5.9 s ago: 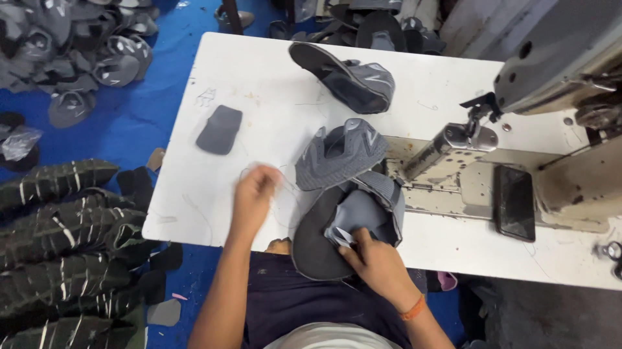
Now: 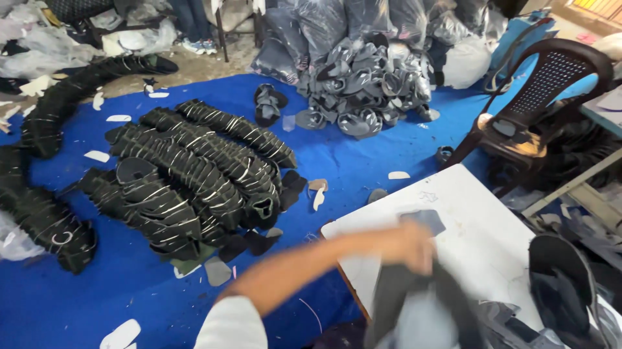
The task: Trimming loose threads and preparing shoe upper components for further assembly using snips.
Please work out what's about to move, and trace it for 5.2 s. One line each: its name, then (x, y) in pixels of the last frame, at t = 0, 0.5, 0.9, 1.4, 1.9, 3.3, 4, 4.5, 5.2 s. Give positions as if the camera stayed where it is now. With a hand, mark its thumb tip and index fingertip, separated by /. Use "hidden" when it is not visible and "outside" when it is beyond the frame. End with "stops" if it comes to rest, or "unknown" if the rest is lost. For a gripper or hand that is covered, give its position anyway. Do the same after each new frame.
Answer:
gray shoe upper: (503, 328) (515, 281) (480, 279) outside outside outside outside outside outside
left hand: (423, 269)/(428, 263) (493, 254)/(507, 230) (510, 318)/(516, 282) outside outside (422, 337)/(418, 345) outside outside outside

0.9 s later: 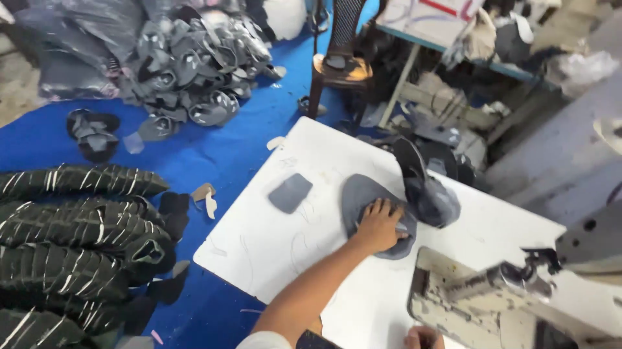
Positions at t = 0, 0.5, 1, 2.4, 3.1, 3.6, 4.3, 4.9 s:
gray shoe upper: (377, 215) (377, 298) (372, 306) (380, 304) (385, 297) (383, 297) (380, 295) (385, 293)
red-handled thread snips: hidden outside outside (372, 320) (387, 337) (386, 334) (384, 330) (401, 340)
left hand: (406, 235)/(401, 204) (382, 329)/(387, 286) (361, 322)/(362, 322) (347, 293)/(347, 302) (369, 316)/(367, 313) (379, 332)/(369, 318) (356, 322)/(360, 320) (398, 304)/(398, 302)

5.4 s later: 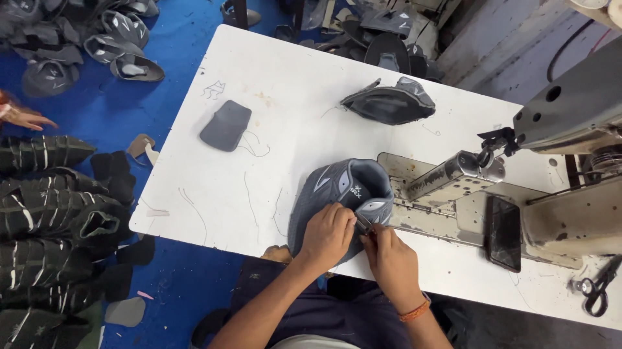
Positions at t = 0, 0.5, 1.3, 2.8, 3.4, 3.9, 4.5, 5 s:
gray shoe upper: (342, 207) (346, 211) (330, 187) (343, 228) (341, 196) (339, 196) (333, 189) (335, 189)
red-handled thread snips: (367, 227) (379, 229) (405, 251) (362, 257) (343, 225) (347, 218) (335, 208) (328, 208)
left hand: (354, 219)/(350, 219) (323, 207)/(321, 199) (351, 223)/(343, 216) (335, 245)/(333, 247) (329, 211)/(328, 211) (309, 200)/(310, 198) (309, 197)/(314, 195) (311, 201)/(314, 201)
right hand: (364, 238)/(376, 227) (374, 241)/(384, 236) (393, 249)/(400, 236) (361, 271)/(372, 259) (346, 234)/(360, 227) (347, 227)/(357, 223) (331, 216)/(349, 211) (329, 213)/(343, 214)

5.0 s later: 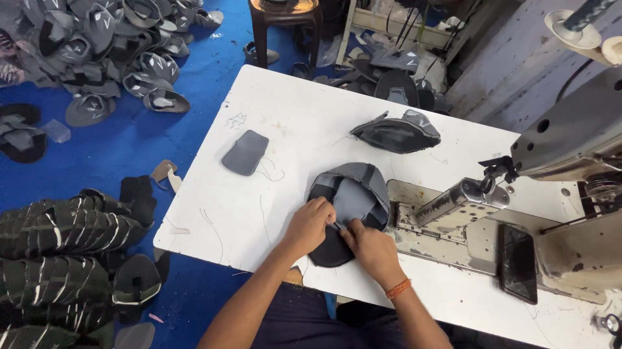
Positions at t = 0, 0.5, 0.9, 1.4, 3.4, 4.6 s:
gray shoe upper: (347, 209) (344, 215) (349, 210) (348, 206) (297, 219) hidden
gray shoe upper: (398, 133) (398, 133) (398, 133) (398, 133) (398, 133) (338, 229)
red-handled thread snips: (341, 228) (343, 231) (363, 222) (385, 220) hidden (360, 249)
left hand: (324, 220)/(328, 221) (267, 198)/(271, 198) (352, 289)/(349, 253) (341, 207)/(337, 189) (258, 185)/(270, 175) (328, 291)/(327, 264)
right hand: (342, 233)/(355, 234) (343, 239)/(353, 236) (364, 228)/(368, 228) (377, 227)/(378, 225) unknown

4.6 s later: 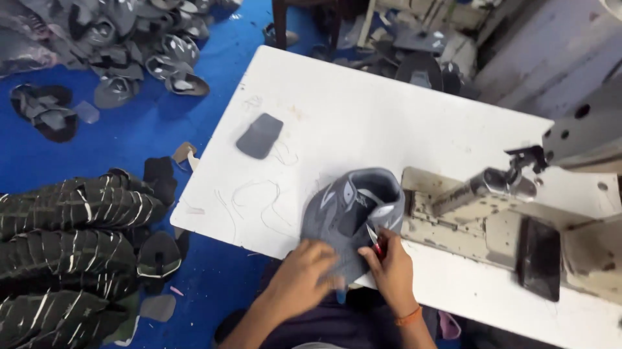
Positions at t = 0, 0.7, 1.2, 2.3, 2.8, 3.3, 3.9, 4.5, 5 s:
gray shoe upper: (352, 221) (360, 188) (336, 162) (333, 158) (325, 161) (319, 159) (308, 152) (330, 156) (310, 190)
red-handled thread snips: (375, 241) (364, 209) (351, 184) (343, 179) (337, 180) (327, 176) (330, 180) (358, 181) (357, 183)
gray fabric shoe tongue piece: (259, 136) (259, 136) (259, 136) (259, 136) (259, 136) (255, 131) (246, 132) stops
left hand: (340, 283)/(340, 256) (352, 195)/(351, 195) (336, 175)/(332, 174) (326, 164)/(330, 161) (313, 171)/(321, 167) (264, 143)/(264, 134) (281, 145)/(268, 130) (325, 184)/(318, 180) (338, 236)/(345, 236)
right hand: (364, 248)/(382, 234) (363, 220)/(378, 214) (349, 190)/(363, 189) (340, 187)/(354, 185) (334, 190)/(349, 187) (324, 186)/(340, 185) (325, 189)/(340, 183) (348, 179)/(360, 180) (347, 183)/(363, 177)

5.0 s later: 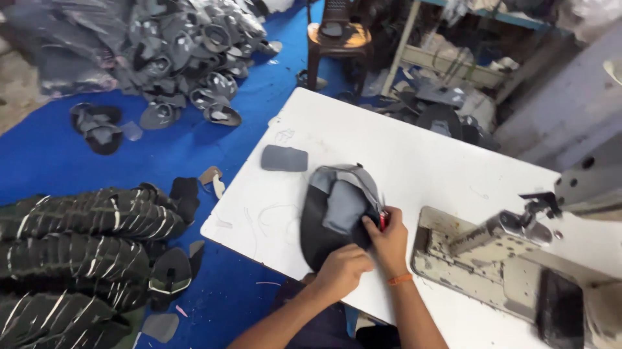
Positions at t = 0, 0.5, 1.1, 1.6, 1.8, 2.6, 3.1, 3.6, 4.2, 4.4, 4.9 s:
red-handled thread snips: (381, 215) (389, 222) (377, 250) (372, 254) (378, 255) (380, 245) (417, 247) (393, 245) (408, 247) (407, 246) (387, 257)
left hand: (360, 263)/(368, 264) (334, 239)/(340, 238) (342, 245)/(343, 249) (340, 245)/(340, 248) (338, 246)/(339, 247) (297, 202)/(298, 189) (381, 233)/(386, 214) (364, 218)/(364, 222) (382, 247)/(390, 230) (375, 240)/(377, 238) (362, 224)/(365, 227)
right hand: (371, 214)/(387, 210) (379, 222)/(389, 222) (372, 259)/(387, 253) (371, 262)/(384, 257) (375, 263)/(389, 259) (379, 252)/(391, 248) (412, 249)/(417, 250) (397, 249)/(397, 250) (411, 248)/(408, 249) (408, 248)/(406, 249) (381, 261)/(395, 256)

